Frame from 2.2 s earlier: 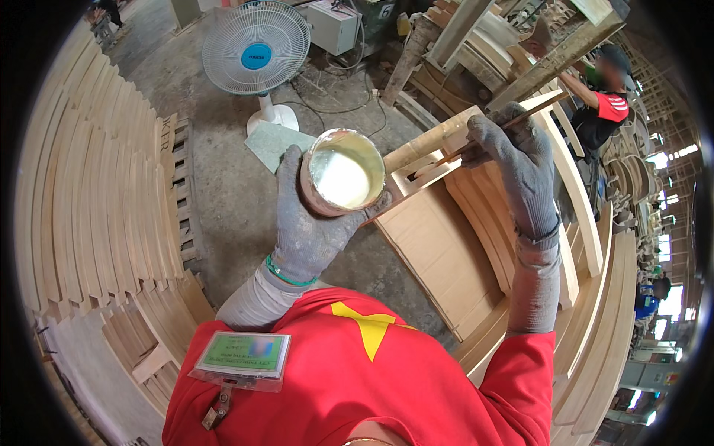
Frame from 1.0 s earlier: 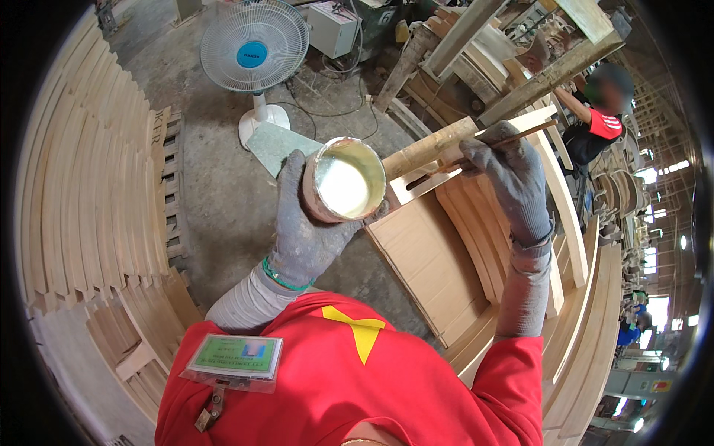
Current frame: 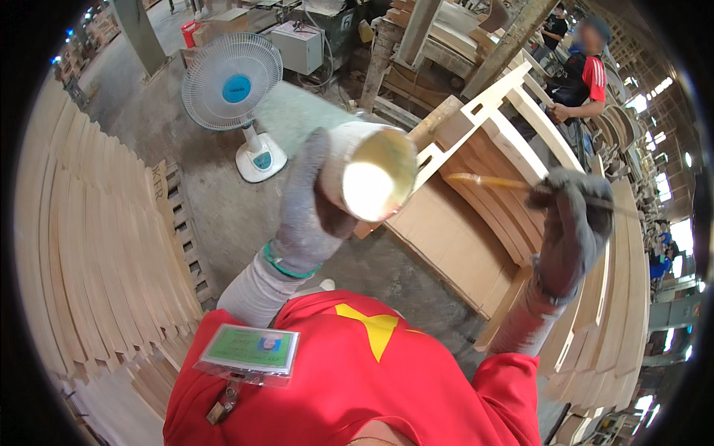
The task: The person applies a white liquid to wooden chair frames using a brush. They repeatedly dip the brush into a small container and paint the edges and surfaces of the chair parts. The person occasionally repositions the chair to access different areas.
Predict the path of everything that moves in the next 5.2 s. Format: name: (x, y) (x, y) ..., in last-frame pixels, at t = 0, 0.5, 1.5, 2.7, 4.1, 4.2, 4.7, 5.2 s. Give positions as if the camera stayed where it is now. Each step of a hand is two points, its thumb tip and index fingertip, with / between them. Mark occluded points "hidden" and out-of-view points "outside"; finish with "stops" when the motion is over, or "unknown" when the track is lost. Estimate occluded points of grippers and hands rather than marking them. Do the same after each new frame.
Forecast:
small round glue cup: (370, 171) (479, 228) (567, 322) (533, 275) (542, 268) (543, 269) (540, 264) (533, 258)
thin wooden glue brush: (533, 190) (543, 305) (550, 414) (590, 381) (590, 369) (590, 359) (594, 356) (583, 361)
flat gray-green scraper: (296, 116) (432, 132) (555, 277) (541, 231) (552, 229) (552, 230) (547, 221) (540, 212)
left hand: (307, 133)/(365, 125) (451, 168)/(482, 170) (571, 301)/(580, 277) (539, 244)/(548, 260) (539, 288)/(553, 262) (539, 288)/(553, 262) (542, 263)/(548, 247) (538, 236)/(542, 243)
right hand: (568, 187)/(567, 181) (548, 317)/(563, 314) (543, 417)/(555, 415) (594, 372)/(587, 375) (585, 358)/(583, 361) (583, 350)/(583, 353) (586, 350)/(584, 350) (578, 361)/(580, 356)

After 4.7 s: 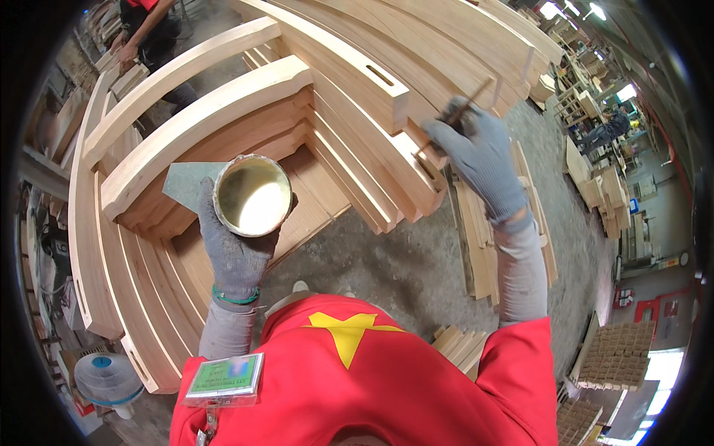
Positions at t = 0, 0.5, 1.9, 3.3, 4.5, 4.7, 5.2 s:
small round glue cup: (253, 195) (247, 199) (316, 263) (293, 306) (247, 346) (253, 366) (217, 419)
thin wooden glue brush: (455, 116) (453, 140) (427, 254) (444, 122) (459, 126) hidden hidden
flat gray-green scraper: (190, 184) (182, 189) (246, 215) (233, 307) (194, 353) (199, 368) (181, 431)
left hand: (248, 198)/(237, 170) (212, 198)/(233, 173) (256, 237)/(313, 217) (250, 318)/(278, 288) (284, 345)/(232, 328) (233, 373)/(234, 339) (193, 431)/(191, 409)
right hand: (436, 131)/(434, 128) (447, 150)/(440, 144) (431, 273)/(437, 264) (424, 108)/(446, 97) (436, 105)/(455, 92) (441, 98)/(461, 88) (422, 85)/(431, 77)

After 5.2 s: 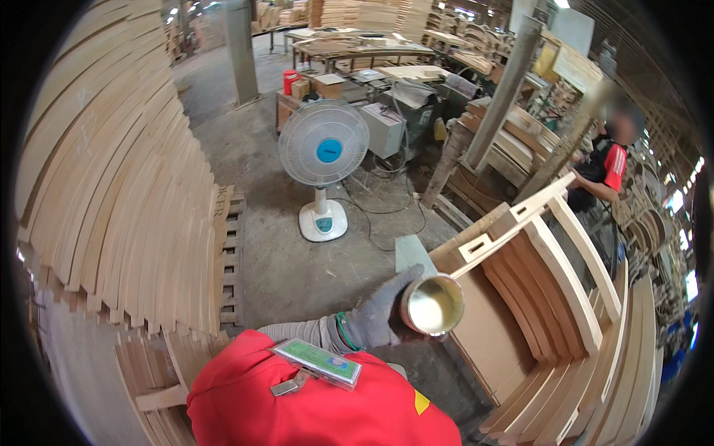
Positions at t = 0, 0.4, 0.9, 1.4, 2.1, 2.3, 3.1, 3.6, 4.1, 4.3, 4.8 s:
small round glue cup: (432, 304) (391, 264) (399, 263) (389, 267) (412, 313) (397, 340) (363, 355) (403, 378) (395, 351) (389, 342) (379, 361)
thin wooden glue brush: hidden hidden hidden hidden outside (574, 438) (598, 432) stops
flat gray-green scraper: (412, 254) (357, 224) (367, 224) (363, 231) (396, 285) (385, 312) (343, 337) (390, 361) (385, 327) (381, 317) (362, 336)
left hand: (413, 269)/(446, 284) (364, 239)/(397, 238) (373, 237)/(403, 237) (380, 258)/(400, 245) (414, 336)/(423, 295) (401, 356)/(410, 319) (372, 369)/(379, 337) (404, 368)/(421, 362) (401, 343)/(419, 334) (381, 340)/(404, 333) (381, 362)/(397, 343)
right hand: (589, 418)/(593, 422) (593, 405)/(597, 412) (592, 409)/(596, 417) (587, 432)/(589, 442) (582, 429)/(586, 440) (583, 422)/(587, 433) (603, 412)/(607, 415) stops

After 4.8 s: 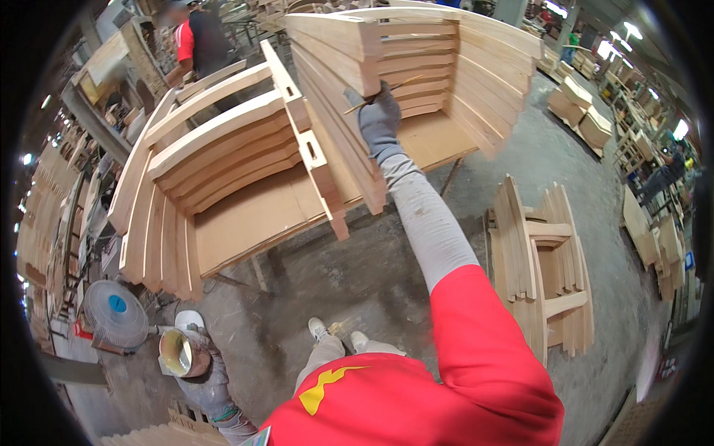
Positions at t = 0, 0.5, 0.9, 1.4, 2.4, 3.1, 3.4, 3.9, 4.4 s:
small round glue cup: (183, 353) (179, 369) (182, 386) (183, 372) (192, 359) (195, 363) stops
flat gray-green scraper: (157, 362) (162, 384) (167, 404) (166, 388) (168, 373) (171, 377) stops
left hand: (178, 355)/(174, 335) (167, 378)/(166, 357) (172, 396)/(168, 377) (197, 370)/(176, 359) (189, 367)/(180, 351) (183, 375)/(183, 355) (183, 372)/(180, 353) (189, 371)/(180, 355) (208, 361)/(179, 353)

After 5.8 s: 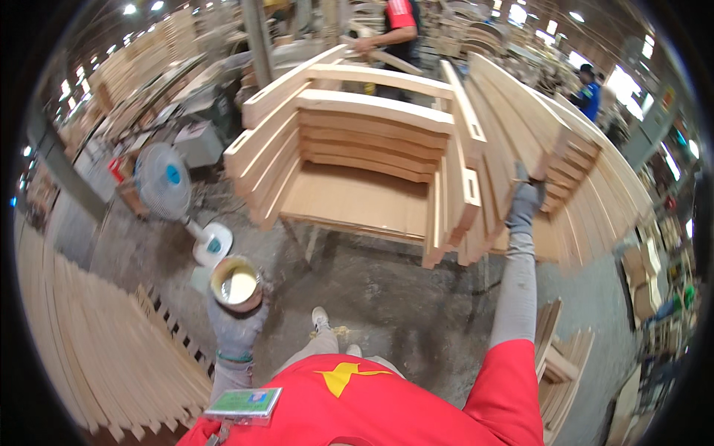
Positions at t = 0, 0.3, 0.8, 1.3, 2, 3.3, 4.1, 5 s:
left hand: (254, 297)/(233, 269) (215, 280)/(238, 266) (213, 276)/(235, 261) (215, 273)/(238, 259) (209, 275)/(238, 262) (232, 288)/(229, 271) (207, 282)/(223, 265) (206, 285)/(220, 269)

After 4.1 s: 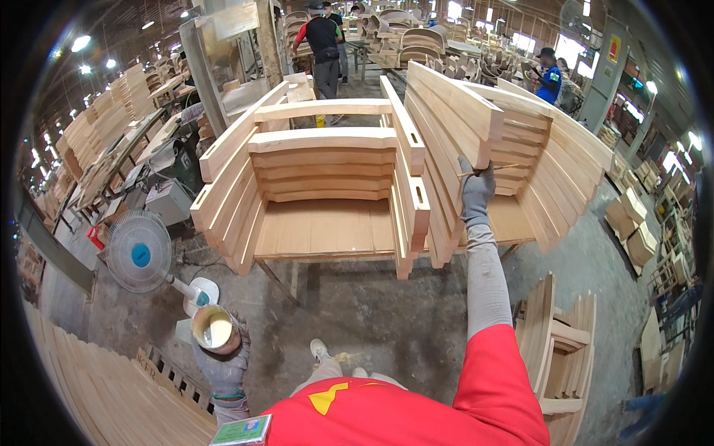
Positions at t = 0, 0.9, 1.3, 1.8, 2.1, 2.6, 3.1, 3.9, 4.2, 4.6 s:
small round glue cup: (215, 329) (216, 333) (217, 329) (217, 330) (217, 331) (216, 331) (210, 329) (189, 246) (179, 241) (172, 246)
thin wooden glue brush: (482, 172) (486, 173) (484, 170) (486, 169) (485, 170) (486, 172) (487, 170) (507, 179) (495, 215) (427, 262)
flat gray-green scraper: (184, 330) (184, 333) (183, 330) (186, 330) (185, 332) (185, 333) (177, 331) (162, 246) (152, 233) (148, 232)
left hand: (197, 330)/(208, 312) (196, 332)/(206, 316) (199, 328)/(209, 312) (208, 330)/(214, 314) (209, 332)/(212, 316) (219, 333)/(211, 315) (187, 329)/(204, 310) (169, 249)/(184, 233) (186, 248)/(174, 227) (179, 250)/(171, 233)
right hand: (460, 157)/(478, 159) (467, 158)/(479, 156) (465, 155)/(478, 156) (467, 155)/(479, 154) (467, 155)/(478, 154) (470, 155)/(482, 152) (471, 156)/(480, 150) (488, 162)/(496, 158) (475, 197)/(496, 187) (404, 261)/(419, 236)

